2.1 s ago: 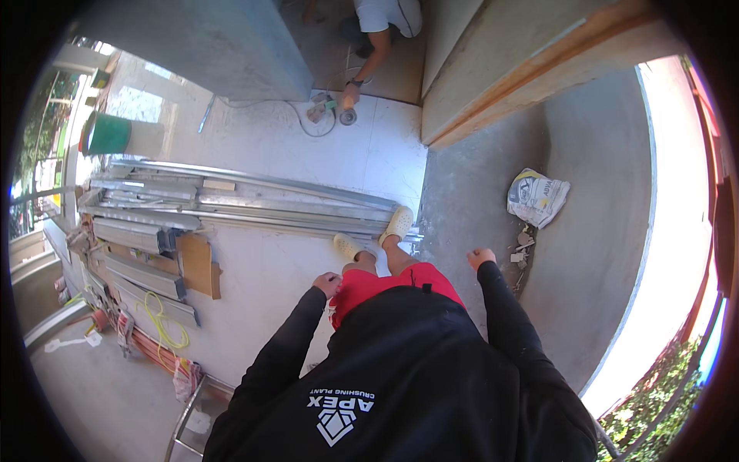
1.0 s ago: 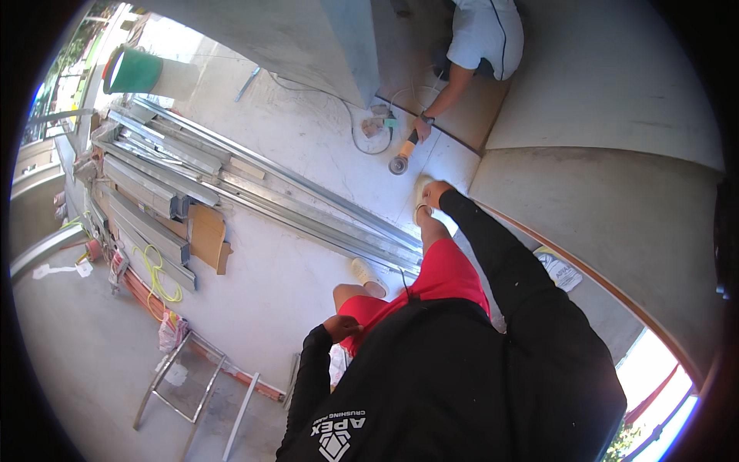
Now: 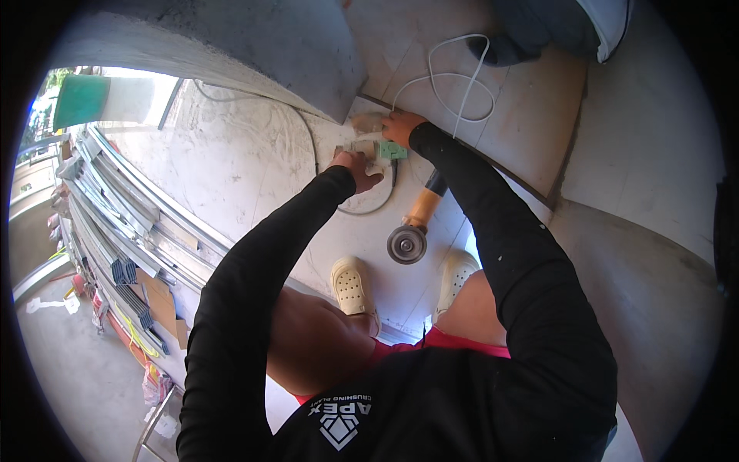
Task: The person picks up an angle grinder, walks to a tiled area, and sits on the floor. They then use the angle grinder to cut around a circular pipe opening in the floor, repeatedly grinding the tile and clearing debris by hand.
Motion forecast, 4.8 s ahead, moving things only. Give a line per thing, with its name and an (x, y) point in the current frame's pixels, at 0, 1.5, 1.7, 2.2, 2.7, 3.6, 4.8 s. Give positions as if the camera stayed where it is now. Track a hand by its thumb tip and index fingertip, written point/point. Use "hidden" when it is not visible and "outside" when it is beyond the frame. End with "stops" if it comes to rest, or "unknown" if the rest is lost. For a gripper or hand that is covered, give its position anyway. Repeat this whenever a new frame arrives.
orange angle grinder: (423, 209) (423, 209) (423, 209) (423, 209) (420, 212) (445, 403) hidden
black plug with white cord: hidden (377, 133) (358, 119) (329, 106) (362, 104) (85, 184) (92, 425)
left hand: (381, 180)/(358, 168) (365, 152)/(342, 137) (365, 134)/(354, 126) (348, 99)/(359, 103) (383, 103)/(393, 111) (92, 164)/(151, 138) (90, 427)/(100, 416)
right hand: (387, 138)/(385, 130) (382, 137)/(377, 128) (372, 125)/(367, 112) (397, 191)/(395, 166) (432, 221)/(412, 208) (426, 393)/(419, 350) outside

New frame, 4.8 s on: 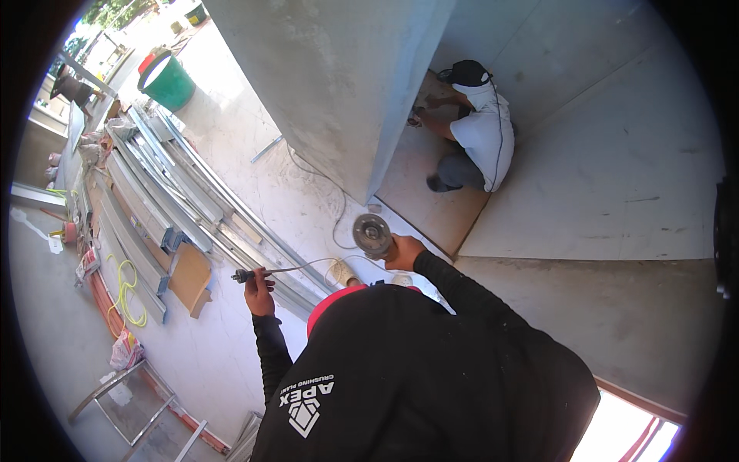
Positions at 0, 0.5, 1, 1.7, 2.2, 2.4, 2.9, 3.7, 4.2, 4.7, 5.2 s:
orange angle grinder: (383, 244) (272, 187) (216, 139) (226, 56) (234, 32) (241, 18) outside outside outside outside outside
black plug with white cord: (244, 276) (173, 283) (121, 252) (118, 114) (138, 54) (144, 42) (175, 1) outside outside outside outside
left hand: (255, 271)/(263, 269) (180, 275)/(189, 272) (127, 245)/(136, 246) (122, 111)/(128, 114) (143, 51)/(146, 54) (149, 40)/(151, 43) (177, 1)/(179, 4) outside outside outside outside
right hand: (385, 266)/(388, 243) (284, 203)/(285, 183) (220, 150)/(224, 142) (218, 59)/(227, 60) (229, 33)/(234, 35) (236, 19)/(240, 21) outside outside outside outside outside

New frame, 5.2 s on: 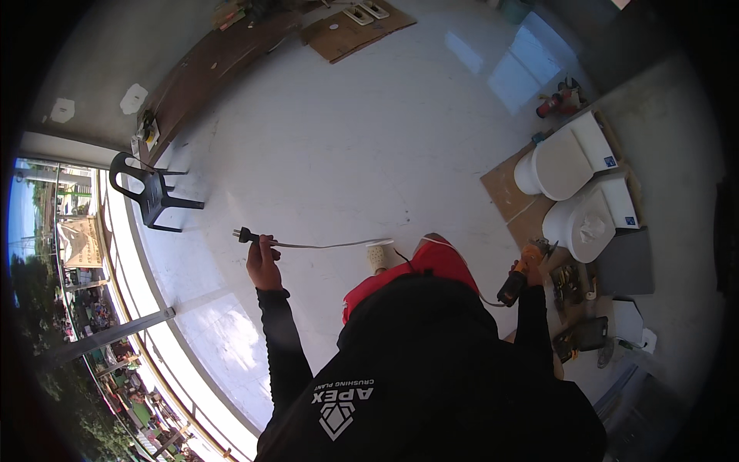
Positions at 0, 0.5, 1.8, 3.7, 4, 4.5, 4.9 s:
orange angle grinder: (525, 268) (501, 215) (532, 74) (662, 95) (659, 108) (647, 125) (652, 131)
black plug with white cord: (246, 236) (259, 51) outside hidden (655, 103) (645, 125) (604, 75)
left hand: (260, 238)/(270, 239) (270, 50)/(277, 59) outside (652, 92)/(652, 96) (656, 106)/(653, 107) (650, 127)/(644, 124) (657, 136)/(648, 129)
right hand: (525, 254)/(521, 257) (501, 200)/(498, 205) (528, 65)/(526, 75) (660, 88)/(660, 95) (659, 100)/(659, 108) (645, 121)/(641, 124) (607, 77)/(605, 80)

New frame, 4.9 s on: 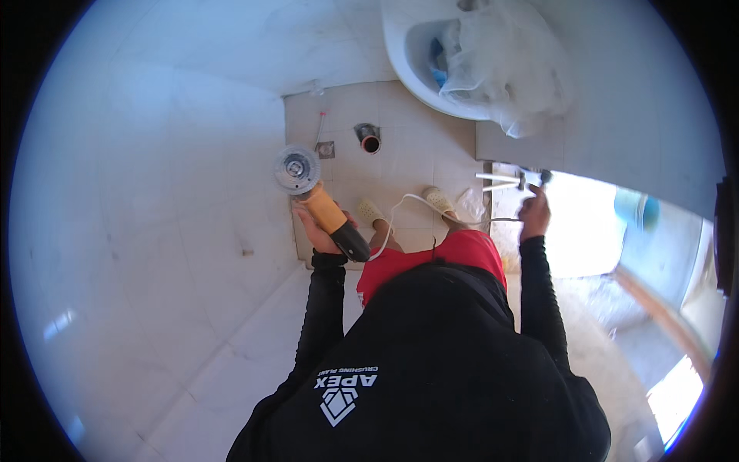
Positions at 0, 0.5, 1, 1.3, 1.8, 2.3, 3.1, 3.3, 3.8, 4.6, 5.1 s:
orange angle grinder: (321, 208) (330, 214) (349, 205) (356, 200) (349, 204) (343, 200) (391, 204) (405, 209) (428, 202) (434, 183) (421, 196)
black plug with white cord: (544, 178) (648, 275) (604, 230) (603, 209) (604, 190) hidden hidden hidden hidden hidden hidden
left hand: (296, 211)/(336, 206) (344, 215)/(347, 213) (353, 200)/(359, 205) (361, 191)/(364, 200) (354, 200)/(353, 205) (348, 194)/(348, 200) (403, 203)/(399, 207) (416, 207)/(411, 212) (430, 202)/(430, 209) (434, 262)/(435, 260) (422, 235)/(426, 223)
right hand: (536, 192)/(528, 187) (643, 276)/(638, 276) (603, 230)/(606, 232) (602, 211)/(604, 210) (606, 195)/(607, 188) (602, 180)/(602, 179) (565, 240)/(564, 242) (515, 223)/(513, 226) (425, 210)/(430, 204) (428, 191)/(431, 189) (416, 206)/(420, 206)

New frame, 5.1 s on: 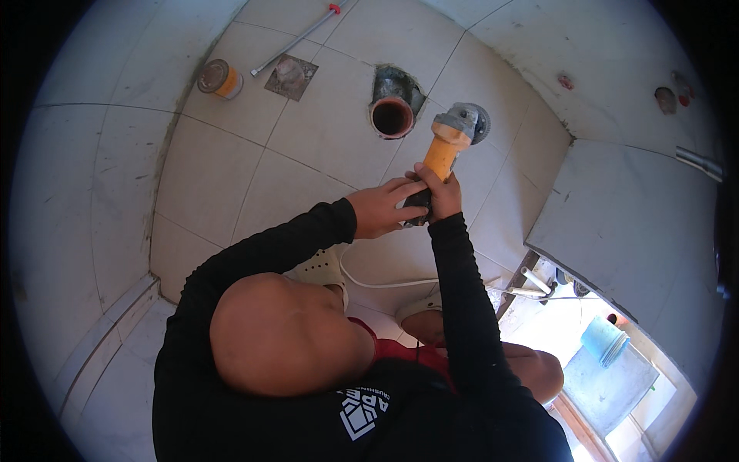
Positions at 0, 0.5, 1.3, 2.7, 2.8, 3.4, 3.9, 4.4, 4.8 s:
orange angle grinder: (442, 156) (443, 147) (424, 136) (439, 129) (437, 128) (437, 129) (413, 131) (392, 114) (389, 112)
left hand: (400, 222)/(424, 210) (411, 220)/(426, 204) (438, 167)/(409, 152) (460, 161)/(428, 156) (456, 163)/(427, 154) (458, 160)/(430, 156) (425, 154)/(414, 153) (388, 135)/(393, 140) (383, 132)/(390, 138)
right hand: (423, 166)/(423, 167) (426, 160)/(428, 163) (408, 146)/(410, 148) (433, 146)/(425, 148) (433, 147)/(425, 150) (430, 151)/(426, 153) (397, 146)/(406, 146) (381, 140)/(390, 140) (378, 138)/(385, 139)

